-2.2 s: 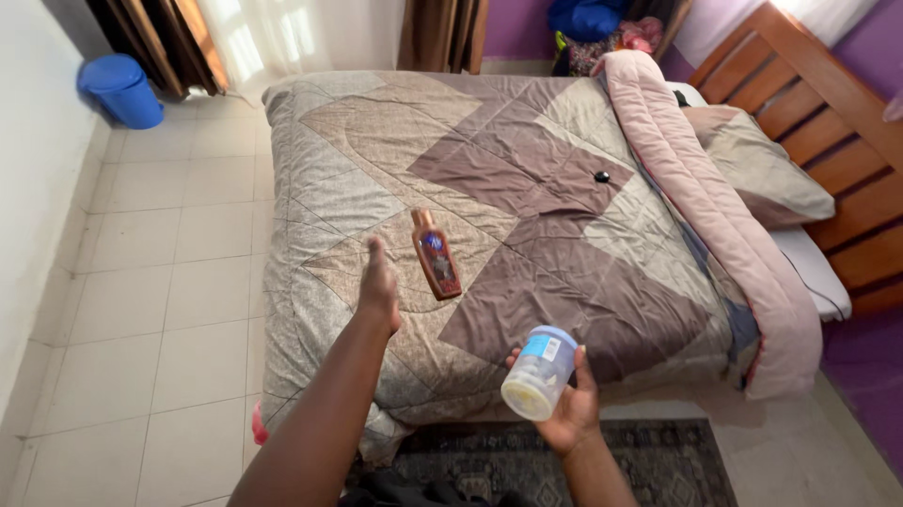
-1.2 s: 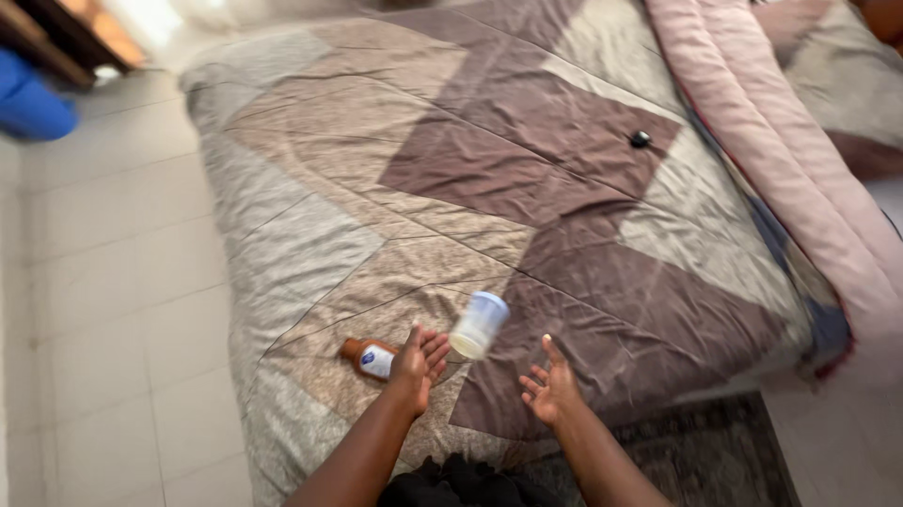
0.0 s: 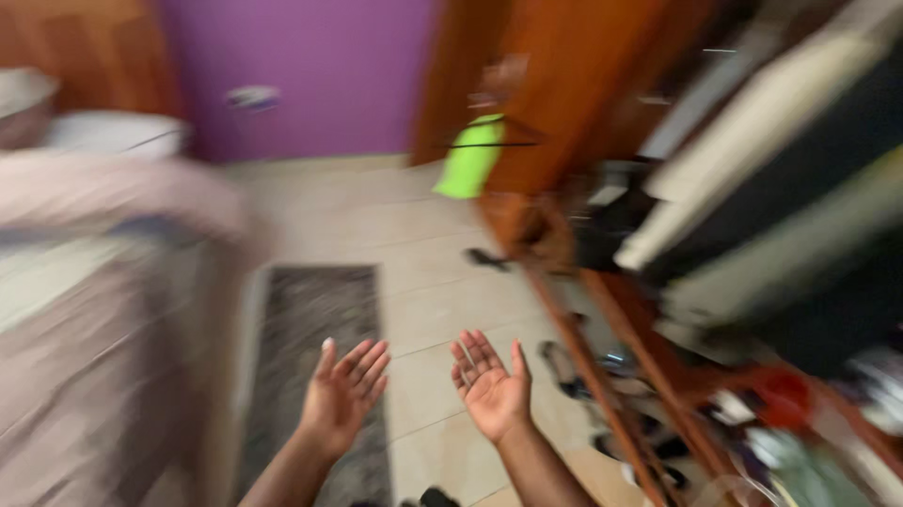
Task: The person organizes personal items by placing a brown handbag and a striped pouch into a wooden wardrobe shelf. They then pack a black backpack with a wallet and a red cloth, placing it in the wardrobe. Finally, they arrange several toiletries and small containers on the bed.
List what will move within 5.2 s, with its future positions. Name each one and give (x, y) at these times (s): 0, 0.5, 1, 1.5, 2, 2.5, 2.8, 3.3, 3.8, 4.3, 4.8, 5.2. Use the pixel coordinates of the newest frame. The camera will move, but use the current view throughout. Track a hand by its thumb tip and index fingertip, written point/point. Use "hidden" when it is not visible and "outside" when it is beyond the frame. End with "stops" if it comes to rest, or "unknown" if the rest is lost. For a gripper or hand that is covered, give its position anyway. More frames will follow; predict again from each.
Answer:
black hair sponge with red stripe: hidden outside outside outside outside outside outside outside (875, 407) (769, 405) (777, 392) (790, 391)
small white jar: hidden (883, 405) (883, 405) (883, 405) (883, 405) (883, 405) (883, 405) (883, 405) (883, 405) (872, 397) (875, 406) (898, 415)
left hand: (327, 344)/(370, 345) (540, 300)/(558, 334) (745, 330)/(759, 372) (864, 365)/(879, 407) outside outside outside outside/(899, 420) outside (848, 400)/(822, 400) (854, 375)/(802, 365) (855, 377)/(819, 349)
right hand: (515, 341)/(474, 334) (710, 453)/(677, 416) outside outside outside outside outside outside outside (889, 397)/outside (894, 394)/outside outside

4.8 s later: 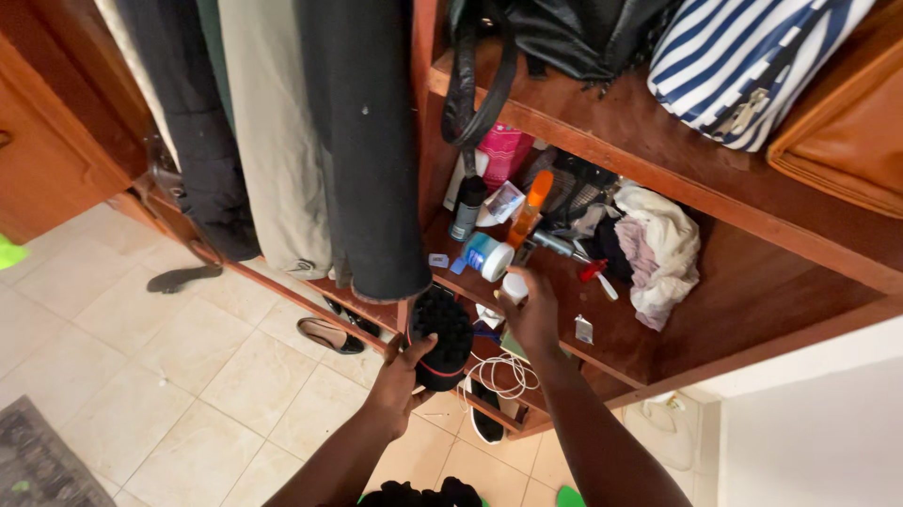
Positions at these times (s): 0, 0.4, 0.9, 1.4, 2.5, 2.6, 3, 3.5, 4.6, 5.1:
black hair sponge with red stripe: (440, 338) (451, 326) (482, 329) (480, 335) (364, 432) (311, 488) outside hidden hidden hidden
small white jar: (514, 287) (524, 296) (498, 312) (477, 320) (346, 437) (288, 503) outside hidden hidden hidden
white and blue cream jar: (488, 256) (488, 256) (488, 256) (488, 256) (438, 341) (372, 399) outside hidden hidden hidden
left hand: (430, 340)/(411, 332) (442, 328)/(415, 302) (467, 322)/(459, 294) (465, 318)/(440, 307) (342, 417)/(332, 396) (293, 466)/(286, 439) outside outside unknown
right hand: (498, 295)/(510, 269) (510, 301)/(530, 273) (487, 326)/(502, 287) (465, 356)/(490, 284) (438, 348)/(465, 301) (382, 401)/(399, 340) outside outside outside outside

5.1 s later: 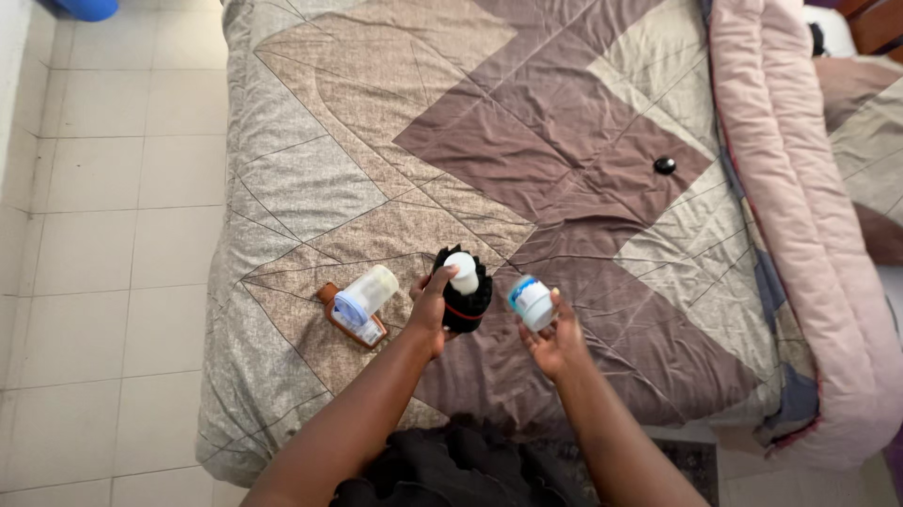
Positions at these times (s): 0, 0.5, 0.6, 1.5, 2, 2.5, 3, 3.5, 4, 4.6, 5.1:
black hair sponge with red stripe: (463, 294) (461, 274) (437, 280) stops
small white jar: (461, 272) (471, 234) (463, 218) stops
white and blue cream jar: (532, 303) (496, 223) (514, 176) stops
left hand: (453, 271)/(425, 278) (437, 262)/(399, 280) (433, 263)/(400, 280) (519, 321)/(520, 328) outside outside unknown
right hand: (556, 292)/(543, 307) (549, 311)/(541, 325) (546, 315)/(539, 329) (582, 450)/(568, 439) outside outside unknown

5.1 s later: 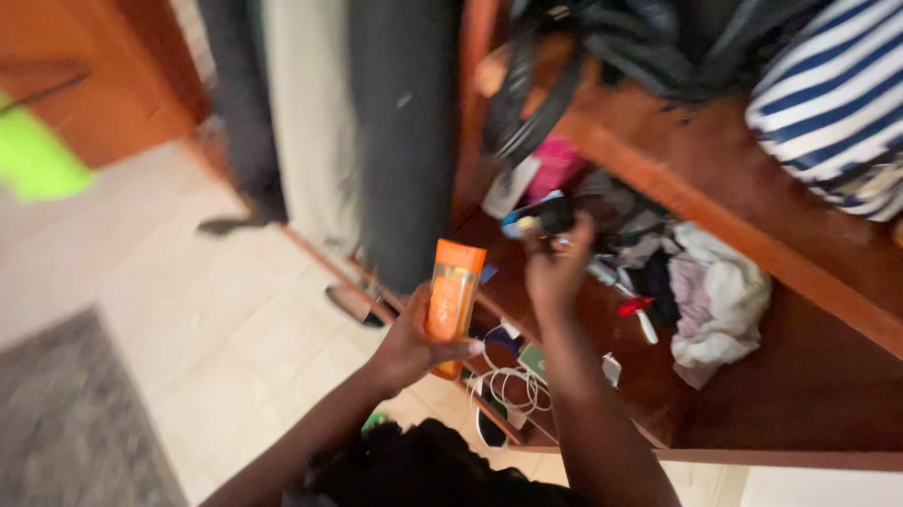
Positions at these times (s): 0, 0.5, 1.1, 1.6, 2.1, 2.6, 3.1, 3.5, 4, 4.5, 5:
orange bottle: (453, 303) outside outside outside outside outside hidden hidden hidden hidden hidden
black and blue deodorant can: (539, 220) (298, 468) outside outside outside hidden outside hidden hidden hidden hidden
left hand: (471, 343)/(452, 292) outside/(225, 501) outside outside outside outside outside outside outside outside outside
right hand: (523, 228)/(564, 208) (316, 398)/(270, 431) outside outside outside outside outside outside outside outside outside

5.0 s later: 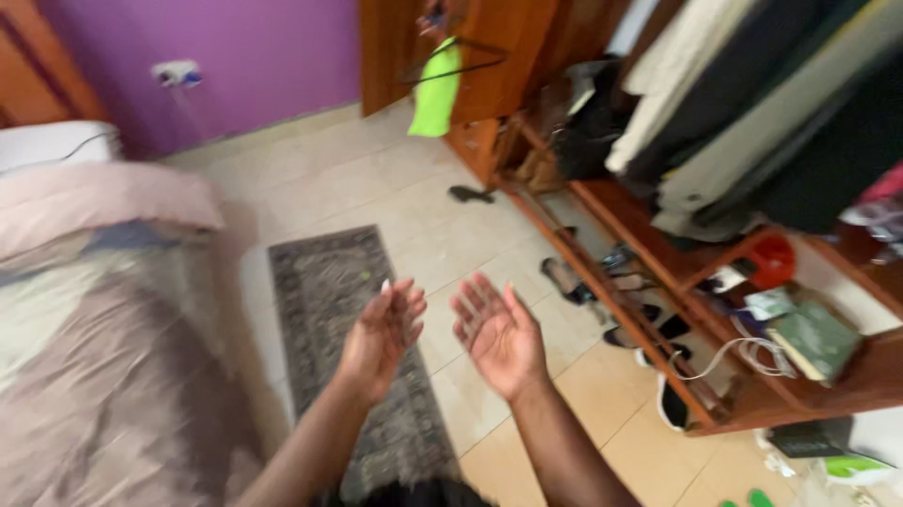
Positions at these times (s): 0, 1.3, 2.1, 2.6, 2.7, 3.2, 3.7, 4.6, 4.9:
white and blue sachet strip: hidden hidden outside outside outside (890, 190) outside (629, 304) (523, 316)
silver and blue sachet strip: hidden (847, 171) (847, 171) (847, 171) (847, 171) (840, 182) outside (587, 296) (477, 270)
left hand: (386, 299)/(412, 295) (824, 205)/(831, 221) (862, 188)/(860, 199) (876, 198)/(867, 200) (868, 200)/(854, 197) (829, 207)/(826, 206) (830, 182)/(833, 201) (576, 300)/(565, 293) (478, 316)/(466, 310)
right hand: (512, 296)/(477, 285) outside outside outside (902, 201)/(902, 192) (838, 199)/(844, 203) outside/(896, 194) (573, 275)/(560, 272) (463, 241)/(456, 247)

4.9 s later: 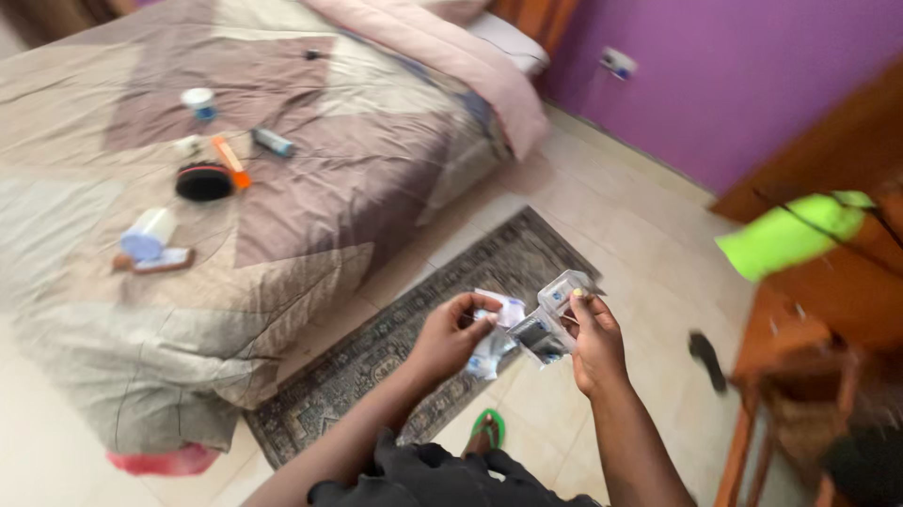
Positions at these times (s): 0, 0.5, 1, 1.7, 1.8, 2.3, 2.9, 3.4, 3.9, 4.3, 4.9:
white and blue sachet strip: (492, 332) (446, 192) (418, 129) (356, 70) (348, 73) (325, 45) (325, 45) hidden hidden hidden hidden
silver and blue sachet strip: (552, 317) (508, 205) (437, 111) (360, 51) (351, 52) (333, 41) (333, 41) hidden hidden hidden hidden
left hand: (494, 316)/(497, 307) (437, 206)/(419, 176) (412, 138)/(408, 120) (348, 78)/(335, 87) (333, 70)/(317, 85) (268, 54)/(280, 55) (366, 24)/(383, 24) (523, 165)/(541, 180) (671, 480)/outside outside outside
right hand: (576, 294)/(569, 293) (510, 204)/(515, 197) (448, 122)/(441, 126) (374, 85)/(373, 87) (365, 80)/(363, 80) (372, 61)/(367, 69) (457, 82)/(459, 80) (577, 294)/(586, 290) outside outside outside

